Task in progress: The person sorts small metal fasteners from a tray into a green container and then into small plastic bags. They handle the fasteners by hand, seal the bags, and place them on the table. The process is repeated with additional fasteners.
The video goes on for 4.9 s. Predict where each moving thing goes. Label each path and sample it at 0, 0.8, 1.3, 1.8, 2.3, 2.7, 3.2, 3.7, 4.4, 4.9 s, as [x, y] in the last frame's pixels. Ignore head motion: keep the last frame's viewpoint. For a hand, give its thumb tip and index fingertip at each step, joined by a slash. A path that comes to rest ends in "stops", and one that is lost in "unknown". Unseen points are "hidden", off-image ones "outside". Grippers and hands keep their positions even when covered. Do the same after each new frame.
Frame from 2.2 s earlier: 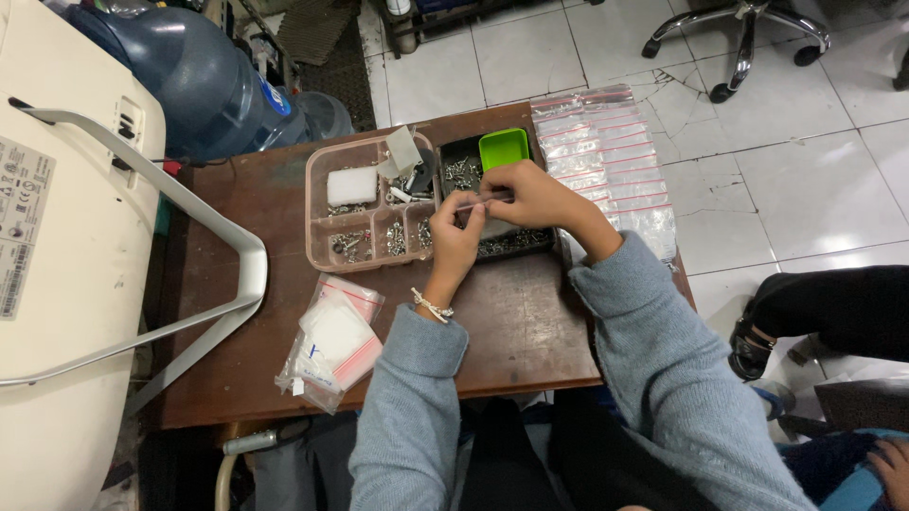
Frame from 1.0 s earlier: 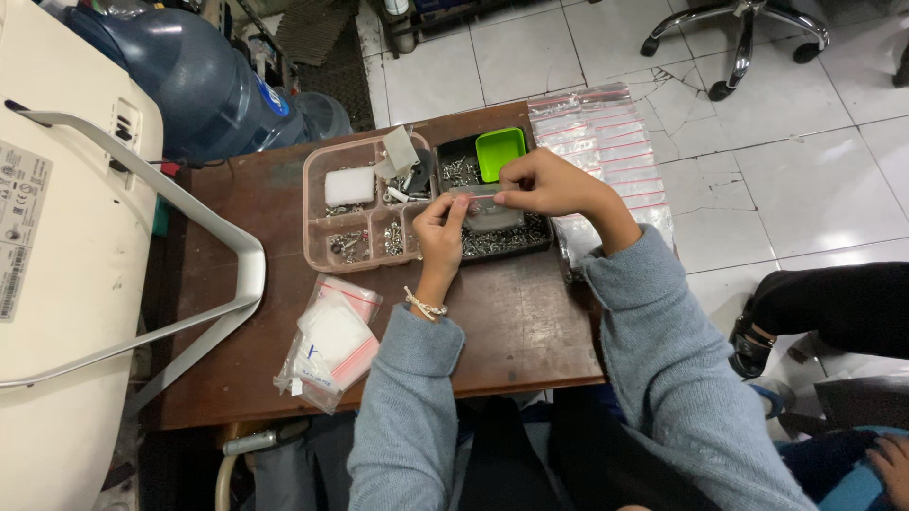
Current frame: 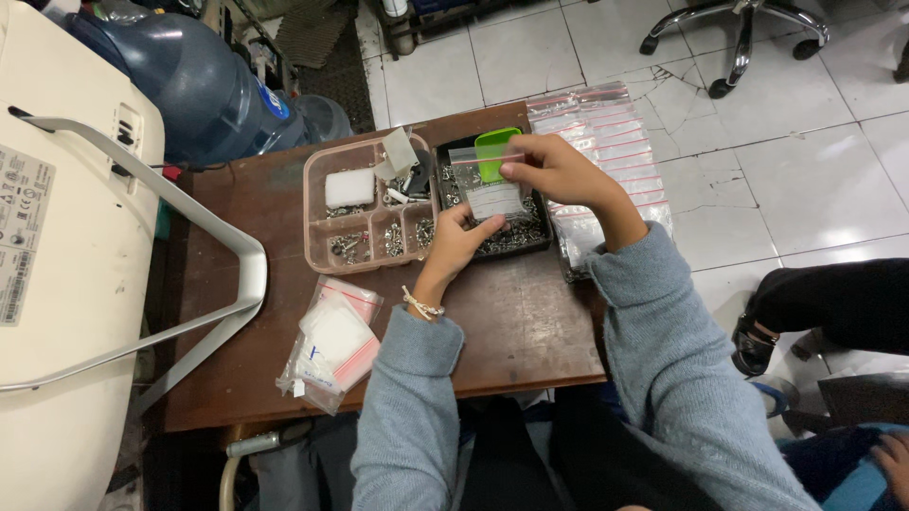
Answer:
small clear zip bag of fasteners: [491, 193] [486, 178] [595, 171] [651, 249] stops
small green plastic container: [497, 150] [497, 150] [497, 150] [497, 150] [497, 150] [497, 150] [497, 150] [493, 162] [518, 296] [518, 296]
left hand: [508, 220]/[502, 208] [501, 211]/[482, 182] [503, 212]/[492, 185] [506, 210]/[500, 189] [505, 210]/[499, 191] [504, 208]/[501, 191] [437, 197]/[446, 193] [440, 211]/[450, 208] [435, 210]/[445, 207] [450, 208]/[460, 206]
right hand: [503, 168]/[503, 171] [506, 205]/[528, 192] [604, 154]/[597, 156] [658, 239]/[656, 230] [660, 223]/[662, 212] [663, 217]/[659, 196] [611, 260]/[638, 213] [504, 159]/[488, 130] [516, 269]/[509, 257] [477, 245]/[490, 247]

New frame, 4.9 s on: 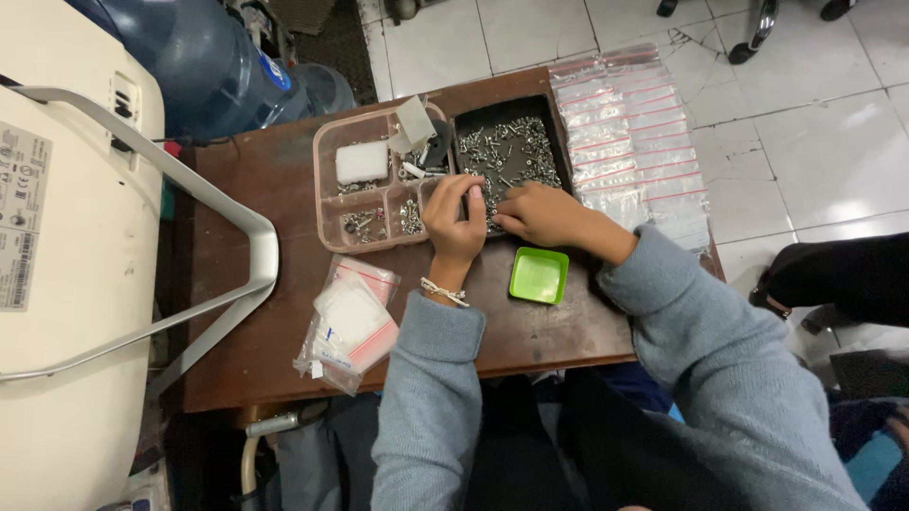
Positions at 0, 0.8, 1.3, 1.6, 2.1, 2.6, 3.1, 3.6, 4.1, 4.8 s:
handful of small metal fasteners: hidden [504, 182] [503, 196] [513, 194] [524, 220] [521, 223] stops
left hand: [474, 181]/[485, 179] [479, 162]/[496, 160] [486, 161]/[495, 171] [496, 169]/[512, 168] [507, 188]/[546, 176] [505, 190]/[544, 177] [502, 195]/[536, 183] stops
right hand: [496, 220]/[510, 222] [488, 111]/[504, 148] [480, 162]/[493, 180] [530, 167]/[517, 162] [561, 219]/[545, 217] [574, 224]/[549, 218] [570, 233]/[540, 230] [575, 230]/[541, 219] [565, 229]/[530, 239] [556, 232]/[527, 236]

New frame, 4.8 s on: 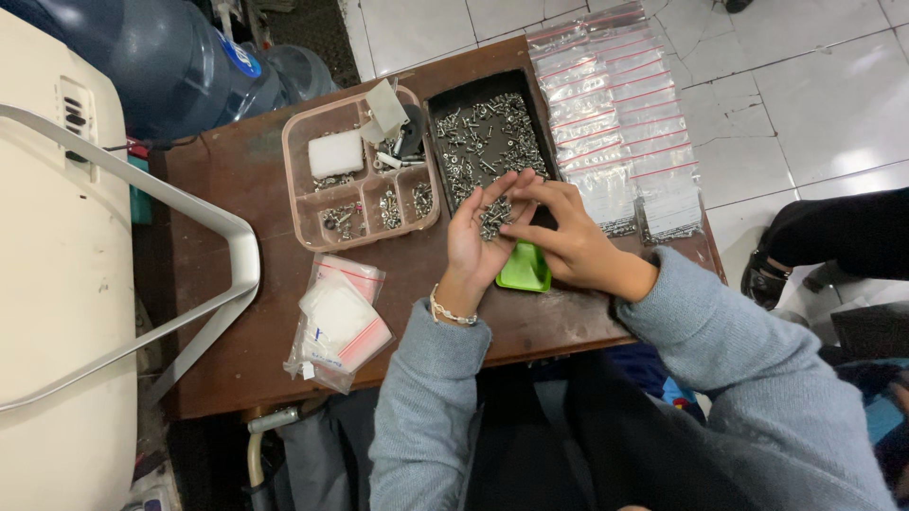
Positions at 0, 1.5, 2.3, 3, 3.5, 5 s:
right hand: [533, 228]/[504, 233] [544, 221]/[512, 224] [548, 221]/[513, 226] [540, 224]/[511, 231] [544, 222]/[523, 235] [527, 233]/[501, 243]

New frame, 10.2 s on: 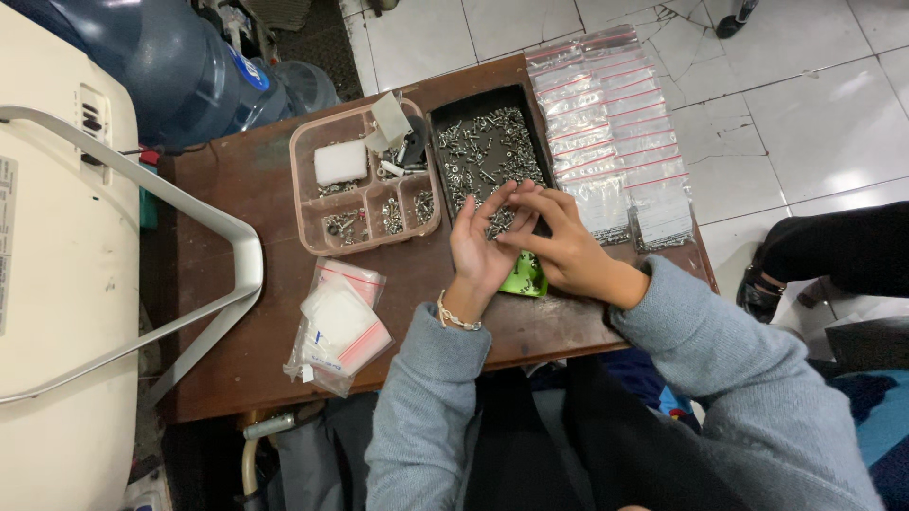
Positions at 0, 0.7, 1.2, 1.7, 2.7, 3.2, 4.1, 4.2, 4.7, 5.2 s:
right hand: [528, 233]/[500, 240] [528, 234]/[515, 246] [528, 236]/[498, 249] [531, 232]/[512, 245] [527, 233]/[501, 242] [531, 231]/[495, 230] [548, 227]/[522, 237] [556, 222]/[533, 234] [546, 232]/[511, 223] [547, 233]/[511, 231]

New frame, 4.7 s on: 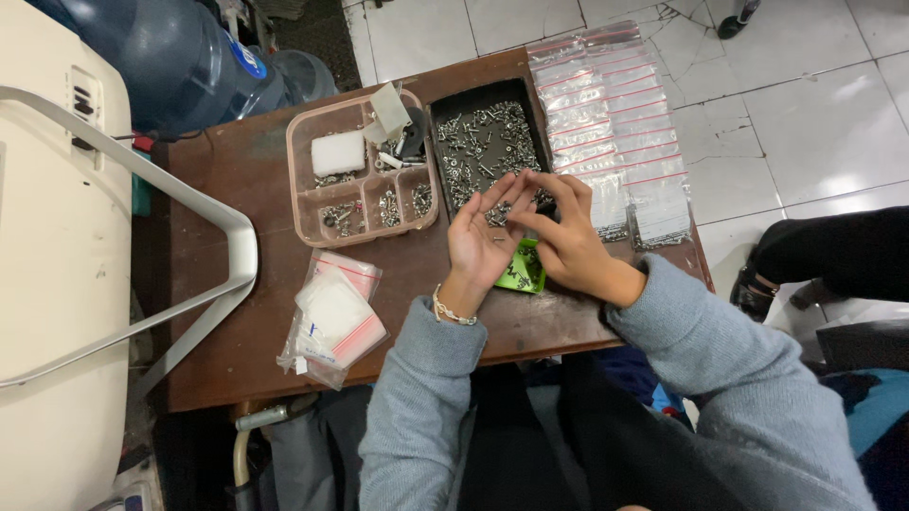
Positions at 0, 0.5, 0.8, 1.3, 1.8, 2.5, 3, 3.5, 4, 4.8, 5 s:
right hand: [545, 227]/[510, 217] [546, 228]/[510, 225] [543, 225]/[515, 237] [535, 226]/[516, 238] [528, 234]/[494, 244] [527, 227]/[489, 231] [528, 232]/[492, 241] [527, 233]/[495, 241] [532, 229]/[494, 231] [545, 231]/[507, 224] [547, 227]/[508, 219]

